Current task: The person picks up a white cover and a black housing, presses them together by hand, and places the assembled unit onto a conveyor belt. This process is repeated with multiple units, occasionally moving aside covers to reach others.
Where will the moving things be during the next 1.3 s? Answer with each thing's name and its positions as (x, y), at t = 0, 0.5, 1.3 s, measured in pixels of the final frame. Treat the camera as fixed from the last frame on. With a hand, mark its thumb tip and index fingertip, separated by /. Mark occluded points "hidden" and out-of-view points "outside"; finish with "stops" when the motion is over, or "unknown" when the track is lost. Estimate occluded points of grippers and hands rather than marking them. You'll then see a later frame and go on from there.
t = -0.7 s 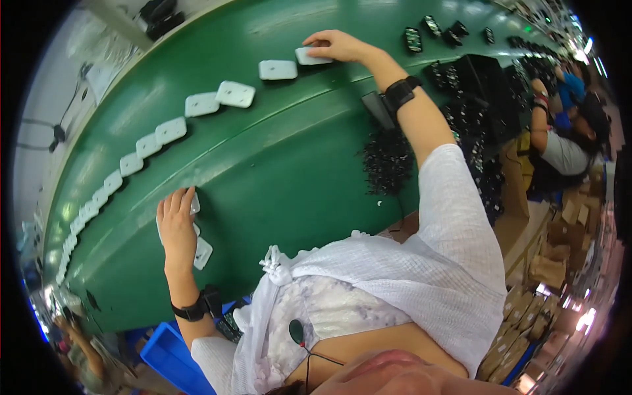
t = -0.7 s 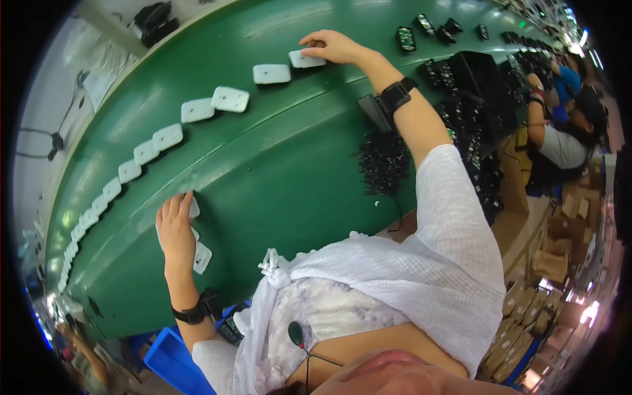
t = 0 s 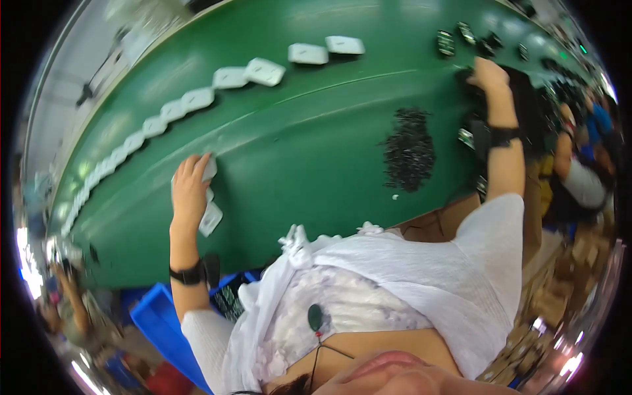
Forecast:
white plastic cover: (206, 168) (269, 149) (292, 161)
black housing with circuit board: (470, 79) (318, 127) (327, 128)
left hand: (204, 183)/(207, 153) (270, 164)/(264, 133) (286, 172)/(290, 146)
right hand: (471, 81)/(477, 67) (341, 131)/(331, 106) (355, 117)/(337, 116)

